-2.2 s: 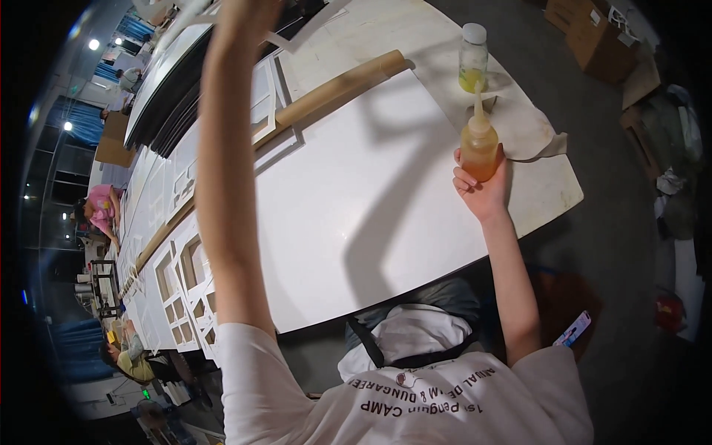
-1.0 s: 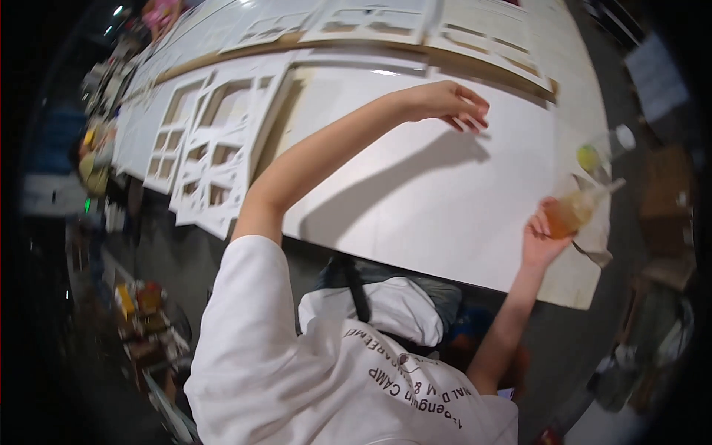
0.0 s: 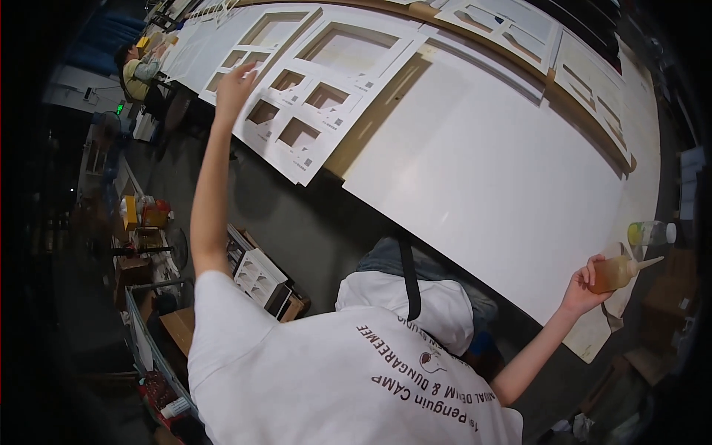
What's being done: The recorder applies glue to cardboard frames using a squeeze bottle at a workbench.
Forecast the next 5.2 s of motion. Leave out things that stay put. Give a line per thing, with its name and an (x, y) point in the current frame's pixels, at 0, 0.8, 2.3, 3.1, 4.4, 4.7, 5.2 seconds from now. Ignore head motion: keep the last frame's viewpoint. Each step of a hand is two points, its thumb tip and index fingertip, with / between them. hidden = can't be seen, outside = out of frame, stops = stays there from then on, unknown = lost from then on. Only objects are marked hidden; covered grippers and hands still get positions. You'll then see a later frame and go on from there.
squeeze bottle of amber glue: (612, 274) (613, 273) (592, 175) (599, 177) (607, 173) (601, 180) (594, 184)
white cardboard frame with cut-out windows: (254, 50) (257, 49) (472, 227) (496, 219) stops
left hand: (257, 77)/(254, 67) (208, 74)/(207, 77) (428, 267)/(423, 282) (434, 281)/(433, 292) stops
right hand: (615, 282)/(608, 256) (614, 282)/(609, 256) (597, 177)/(613, 173) (606, 172)/(620, 172) (609, 172)/(627, 173) (607, 177)/(621, 180) (601, 181)/(615, 184)

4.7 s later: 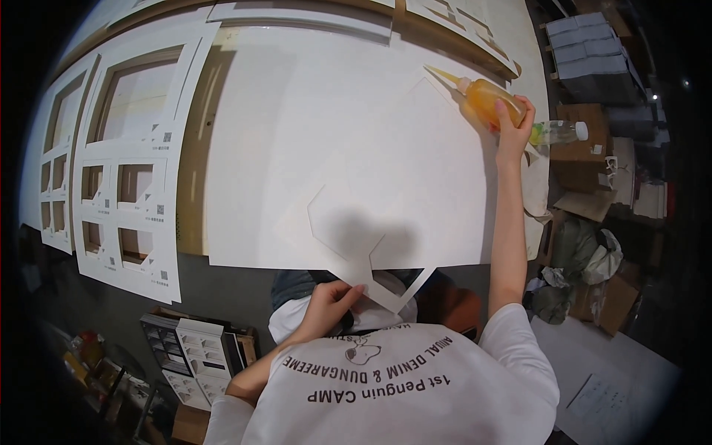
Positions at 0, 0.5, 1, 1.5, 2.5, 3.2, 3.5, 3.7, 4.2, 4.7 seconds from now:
squeeze bottle of amber glue: (492, 103) (484, 110) (454, 142) (397, 205) (475, 209) (439, 227) (416, 259) (431, 248) (500, 219) (528, 184)
white cardboard frame with cut-out windows: (392, 191) (389, 191) (381, 189) (376, 194) (368, 173) (369, 177) (369, 179) (367, 180) (370, 177) (371, 161)
left hand: (362, 289)/(365, 295) (361, 288)/(365, 295) (363, 287)/(365, 294) (365, 288)/(366, 295) (348, 275)/(355, 280) (358, 283)/(364, 286) (357, 283)/(363, 287) (358, 284)/(364, 288) (336, 278)/(345, 277) (324, 270)/(332, 278)
right hand: (500, 101)/(516, 97) (493, 107)/(509, 103) (464, 140)/(482, 128) (399, 211)/(422, 183) (483, 213)/(500, 198) (444, 232)/(465, 212) (418, 266)/(440, 238) (431, 256)/(456, 231) (520, 227)/(520, 212) (542, 184)/(548, 180)

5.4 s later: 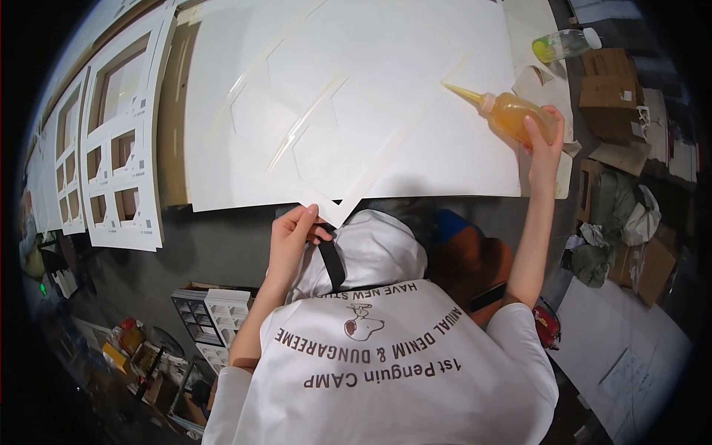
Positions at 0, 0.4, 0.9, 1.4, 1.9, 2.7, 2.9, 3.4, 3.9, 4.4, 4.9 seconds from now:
squeeze bottle of amber glue: (520, 120) (481, 166) (447, 218) (449, 224) (429, 71) (397, 62) (394, 94) (389, 174) (399, 191) (476, 71) (409, 20)
white cardboard frame with cut-out windows: (339, 87) (336, 89) (337, 91) (335, 94) (424, 138) (413, 134) (413, 137) (412, 132) (409, 135) (364, 109) (351, 102)
left hand: (313, 206)/(323, 223) (314, 204)/(328, 222) (316, 202)/(330, 221) (317, 202)/(329, 221) (301, 203)/(311, 224) (304, 216)/(329, 216) (304, 216)/(327, 211) (302, 216)/(326, 209) (301, 217)/(324, 208) (235, 186)/(251, 166) (222, 176)/(235, 160)
right hand: (529, 117)/(543, 108) (487, 168)/(507, 147) (444, 227)/(471, 196) (450, 236)/(474, 199) (437, 76)/(456, 47) (400, 56)/(412, 30) (397, 93)/(405, 61) (396, 183)/(400, 139) (404, 204)/(412, 152) (497, 66)/(500, 47) (412, 10)/outside

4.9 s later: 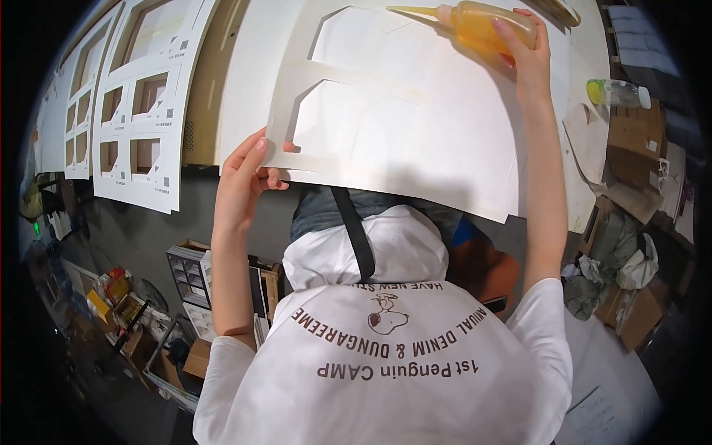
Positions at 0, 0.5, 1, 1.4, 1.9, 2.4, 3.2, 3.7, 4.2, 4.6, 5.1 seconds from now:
squeeze bottle of amber glue: (491, 30) (478, 65) (448, 142) (464, 146) (530, 69) (508, 90) (477, 160) (577, 137) (570, 140) (542, 198) (547, 205)
white cardboard frame with cut-out windows: (417, 95) (405, 90) (405, 96) (408, 97) (385, 85) (382, 83) (387, 86) (378, 76) (380, 79) (374, 78) (384, 79)
left hand: (262, 141)/(276, 127) (265, 142)/(280, 129) (265, 142)/(279, 127) (254, 137)/(270, 122) (220, 115)/(241, 114) (220, 113)/(244, 117) (222, 114)/(243, 117) (200, 108)/(216, 113) (201, 105)/(220, 111) (201, 105)/(214, 109) (204, 103)/(225, 107)
right hand: (499, 23)/(515, 14) (483, 61)/(496, 41) (452, 152)/(470, 108) (479, 149)/(496, 107) (543, 66)/(555, 56) (516, 87)/(534, 73) (477, 172)/(510, 139) (593, 142)/(600, 130) (578, 139)/(590, 128) (546, 206)/(561, 178) (556, 212)/(573, 184)

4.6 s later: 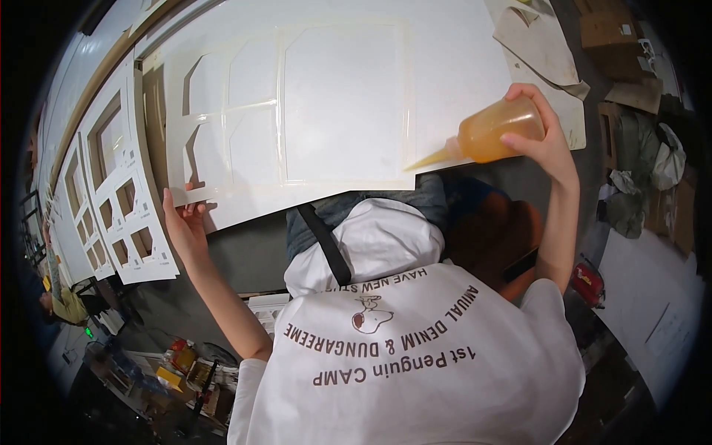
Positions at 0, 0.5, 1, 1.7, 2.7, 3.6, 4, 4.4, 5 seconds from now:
squeeze bottle of amber glue: (498, 130) (511, 136) (526, 47) (517, 40) (517, 43) (521, 47) (523, 51) (526, 50) (506, 40)
white cardboard frame with cut-out windows: (277, 103) (280, 100) (187, 123) hidden hidden (104, 40) (107, 37) (88, 46) (88, 46)
left hand: (167, 190)/(180, 187) (167, 189)/(186, 183) (116, 260)/(142, 212) unknown
right hand: (506, 137)/(511, 98) (523, 140)/(531, 98) (550, 53)/(518, 34) (537, 48)/(505, 28) (534, 48)/(501, 27) (537, 54)/(502, 35) (538, 56)/(502, 37) (545, 58)/(510, 38) (530, 47)/(494, 32)

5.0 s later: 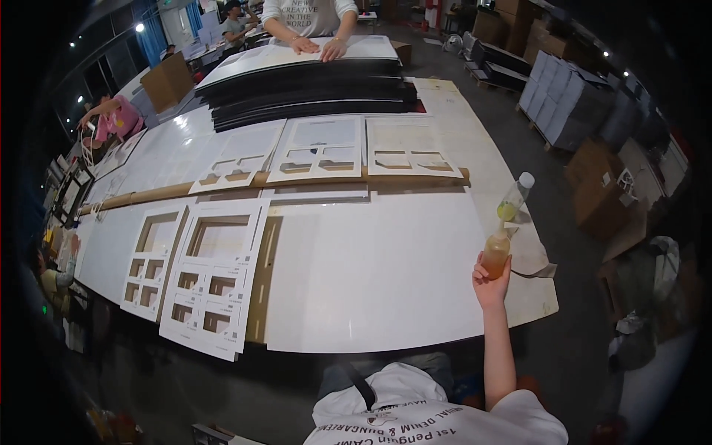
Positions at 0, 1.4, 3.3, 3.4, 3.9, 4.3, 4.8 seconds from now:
left hand: (294, 432)/(289, 432) (300, 431)/(301, 428) (154, 370)/(83, 248) (155, 369)/(84, 246) (100, 274)/(40, 176) (134, 305)/(57, 234) (200, 282)/(178, 259)

